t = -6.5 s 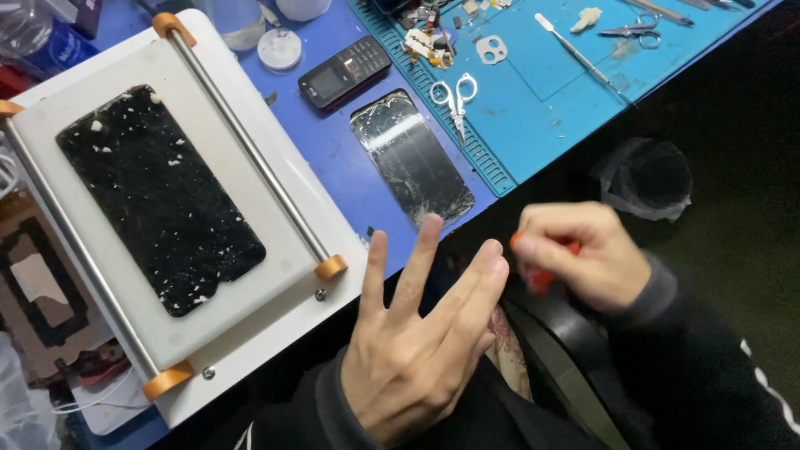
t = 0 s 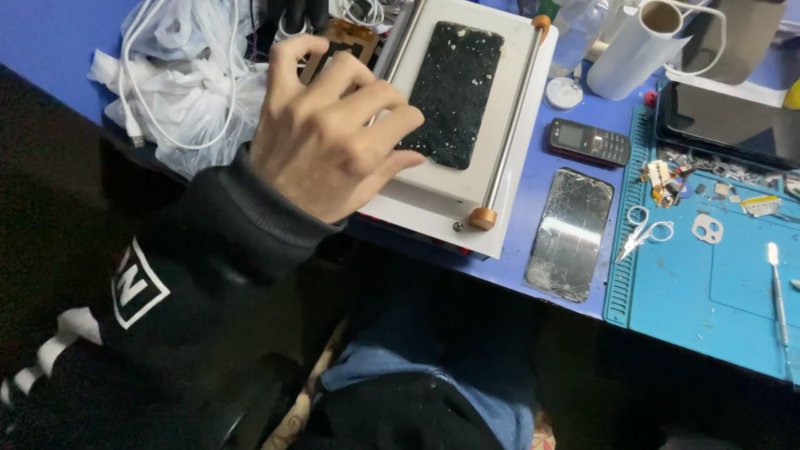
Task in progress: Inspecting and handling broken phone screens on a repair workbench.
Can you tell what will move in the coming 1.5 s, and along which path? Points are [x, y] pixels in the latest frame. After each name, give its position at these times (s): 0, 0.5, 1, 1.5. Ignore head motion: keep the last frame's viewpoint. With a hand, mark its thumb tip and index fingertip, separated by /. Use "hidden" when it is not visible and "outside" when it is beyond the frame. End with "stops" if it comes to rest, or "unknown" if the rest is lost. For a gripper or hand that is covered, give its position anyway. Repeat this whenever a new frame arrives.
black phone screen panel with white specks: [455, 94] [455, 94] [472, 76] [469, 104]
left hand: [405, 162]/[403, 121] [405, 154]/[426, 142] [427, 95]/[447, 62] [474, 148]/[478, 125]

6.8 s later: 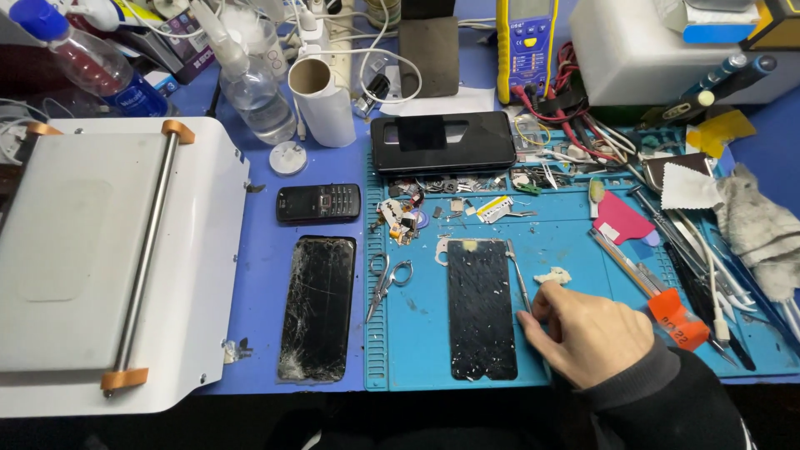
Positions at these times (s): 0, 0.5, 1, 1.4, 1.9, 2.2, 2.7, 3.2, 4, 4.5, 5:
black phone screen panel with white specks: [481, 310] [481, 310] [481, 310] [481, 310] [481, 310] [481, 310] [474, 323] [478, 322] [508, 286] [553, 271] [539, 296]
thin metal spatula: [526, 300] [557, 282] [750, 267] hidden hidden hidden hidden hidden hidden hidden hidden
right hand: [516, 320]/[540, 310] [560, 309]/[580, 305] [737, 286]/[746, 276] [709, 278]/[713, 268] [549, 346]/[550, 326] [514, 361]/[511, 336] [514, 375]/[509, 350] [516, 374]/[515, 352] [542, 324]/[543, 296] [579, 320]/[587, 293] [574, 339]/[575, 311]

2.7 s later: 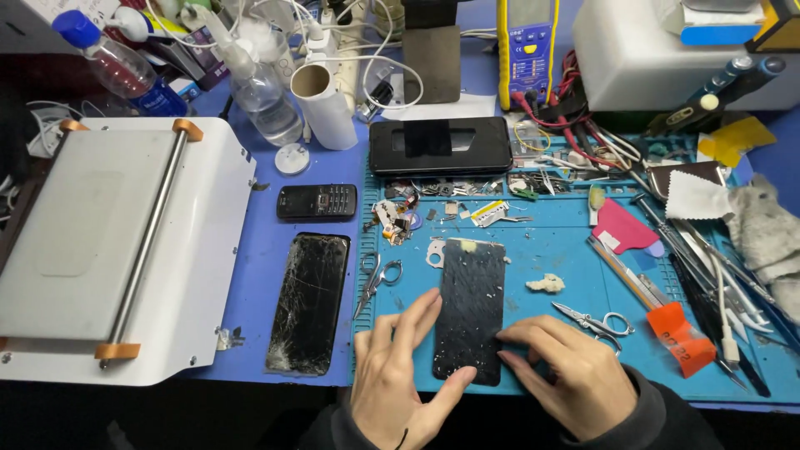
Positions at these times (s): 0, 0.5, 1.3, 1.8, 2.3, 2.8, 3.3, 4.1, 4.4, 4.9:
black phone screen panel with white specks: [470, 310] [473, 309] [505, 276] [551, 263] [535, 286] [675, 234] [661, 257] [604, 240] [660, 223] [584, 232]
left hand: [466, 376]/[428, 294] [450, 352]/[410, 267] [466, 335]/[457, 293] [474, 338]/[470, 310] [483, 343]/[480, 329] [450, 341]/[448, 326] [513, 310]/[530, 273] [525, 306]/[522, 298] [511, 278]/[527, 260] [536, 304]/[511, 281]
right hand: [508, 362]/[504, 337] [508, 361]/[508, 338] [538, 314]/[540, 287] [575, 311]/[584, 284] [570, 330]/[572, 303] [680, 295]/[700, 280] [678, 306]/[692, 302] [614, 293]/[630, 273] [664, 280]/[685, 263] [605, 282]/[619, 259]

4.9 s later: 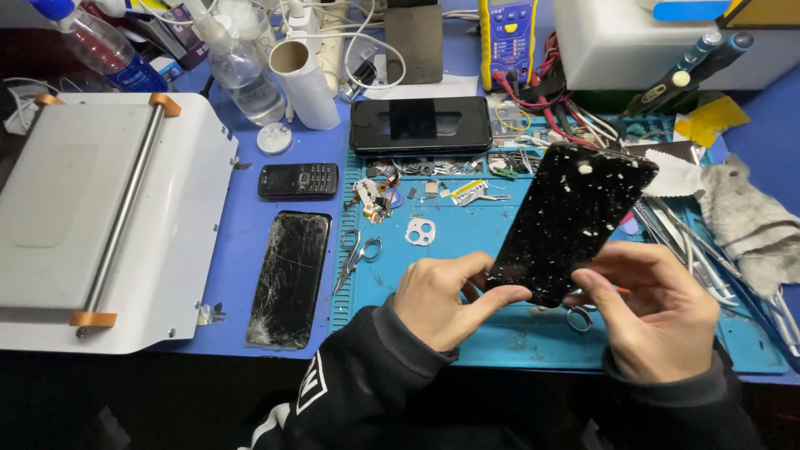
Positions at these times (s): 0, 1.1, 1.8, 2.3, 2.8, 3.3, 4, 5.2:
black phone screen panel with white specks: [570, 225] [491, 201] [482, 207] [474, 206] [443, 191] [472, 199] stops
left hand: [521, 297]/[498, 274] [467, 264]/[475, 263] [458, 270]/[468, 258] [455, 269]/[466, 254] [440, 258]/[446, 242] [448, 266]/[456, 243] stops
right hand: [590, 276]/[605, 252] [517, 278]/[518, 260] [495, 283]/[510, 228] [502, 276]/[509, 217] [528, 273]/[508, 250] [491, 277]/[500, 239] [503, 275]/[497, 241] [497, 271]/[497, 237]

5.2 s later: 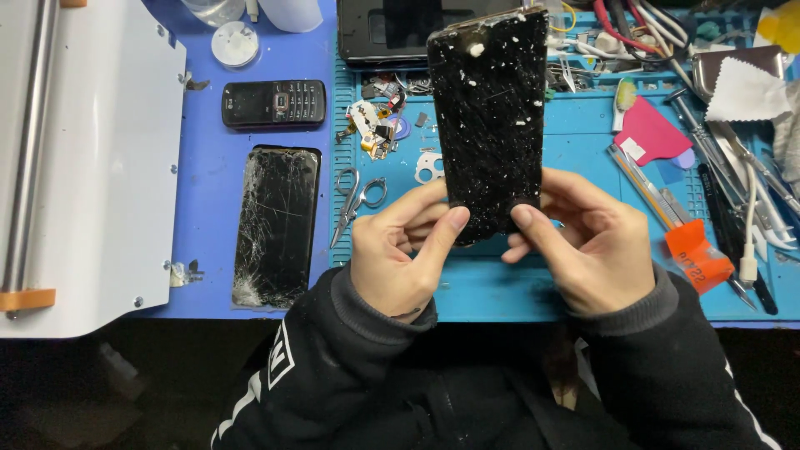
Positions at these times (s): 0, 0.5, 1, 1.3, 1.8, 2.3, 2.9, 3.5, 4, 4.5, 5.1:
black phone screen panel with white specks: [490, 125] [493, 128] [478, 121] [501, 139] [502, 166] [477, 146] [462, 138] [449, 124] [466, 133] [487, 144] [455, 129]
left hand: [461, 217]/[464, 181] [458, 216]/[459, 181] [450, 215]/[448, 179] [457, 223]/[457, 196] [469, 230]/[473, 211] [450, 214]/[449, 200] [446, 211]/[439, 199] [449, 213]/[434, 195] [450, 219]/[437, 201] [458, 225]/[449, 204] [446, 215]/[436, 192]
right hand: [519, 217]/[519, 174] [526, 215]/[515, 175] [546, 200]/[529, 174] [535, 202]/[528, 184] [534, 216]/[526, 210] [515, 223]/[505, 219] [499, 240]/[499, 223] [515, 212]/[500, 205] [542, 196]/[524, 183] [522, 218]/[517, 222] [544, 196]/[526, 183]

